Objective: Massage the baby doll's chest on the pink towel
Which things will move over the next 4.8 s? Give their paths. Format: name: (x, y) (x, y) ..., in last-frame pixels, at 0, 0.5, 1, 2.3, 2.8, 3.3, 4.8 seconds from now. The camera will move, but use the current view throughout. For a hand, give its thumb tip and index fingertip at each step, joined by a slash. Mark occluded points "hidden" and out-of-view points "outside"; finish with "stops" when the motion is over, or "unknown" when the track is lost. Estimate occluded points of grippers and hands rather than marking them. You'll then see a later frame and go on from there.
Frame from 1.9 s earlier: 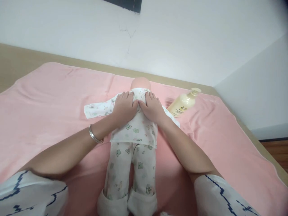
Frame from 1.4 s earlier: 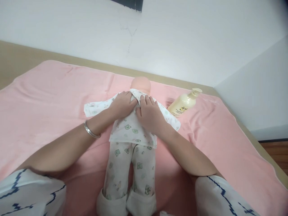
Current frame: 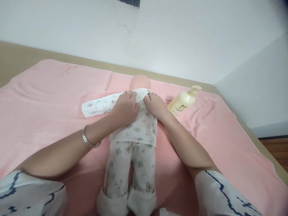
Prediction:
right hand: (147, 97)/(145, 98) (140, 100)/(143, 93) (141, 99)/(145, 93) (142, 96)/(144, 94) unknown

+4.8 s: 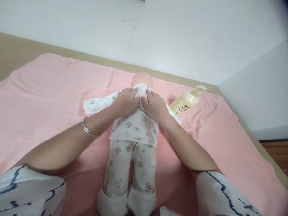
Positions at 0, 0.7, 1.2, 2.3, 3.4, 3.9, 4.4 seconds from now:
left hand: (137, 96)/(137, 97) (137, 93)/(136, 95) (138, 98)/(138, 96) (137, 96)/(137, 91) (137, 96)/(137, 96) stops

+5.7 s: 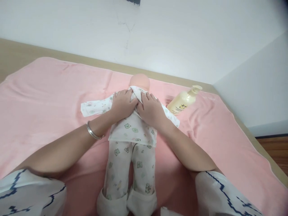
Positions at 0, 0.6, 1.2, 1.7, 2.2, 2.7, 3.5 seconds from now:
right hand: (140, 101)/(141, 94) (141, 97)/(145, 90) (140, 99)/(143, 94) (137, 104)/(140, 94) (139, 103)/(142, 94) (141, 97)/(143, 94) (141, 95)/(147, 90)

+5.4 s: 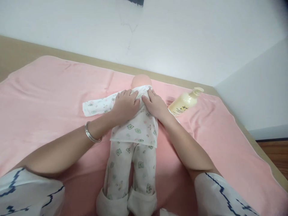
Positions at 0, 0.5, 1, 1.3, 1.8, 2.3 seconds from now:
right hand: (142, 96)/(145, 90) (141, 99)/(142, 92) (139, 102)/(141, 94) (141, 97)/(145, 89) (142, 97)/(142, 82) (142, 100)/(141, 85)

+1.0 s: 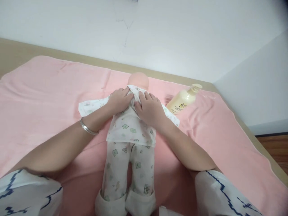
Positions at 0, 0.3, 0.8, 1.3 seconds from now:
right hand: (136, 101)/(139, 93) (138, 95)/(142, 88) (138, 96)/(138, 81) (139, 100)/(137, 84)

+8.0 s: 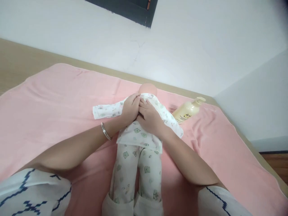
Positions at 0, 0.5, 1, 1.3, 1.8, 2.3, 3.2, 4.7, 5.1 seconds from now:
left hand: (138, 97)/(143, 97) (138, 100)/(143, 103) (139, 102)/(142, 103) (141, 105)/(145, 102) (139, 101)/(139, 99) (142, 103)/(143, 106) (146, 109)/(146, 102) (141, 101)/(142, 107) (143, 110)/(145, 112)
right hand: (139, 114)/(130, 107) (138, 116)/(138, 103) (140, 115)/(141, 103) (147, 104)/(147, 96) (147, 109)/(147, 98) (146, 111)/(150, 101) (151, 102)/(154, 95) (144, 113)/(147, 102) (152, 104)/(152, 106)

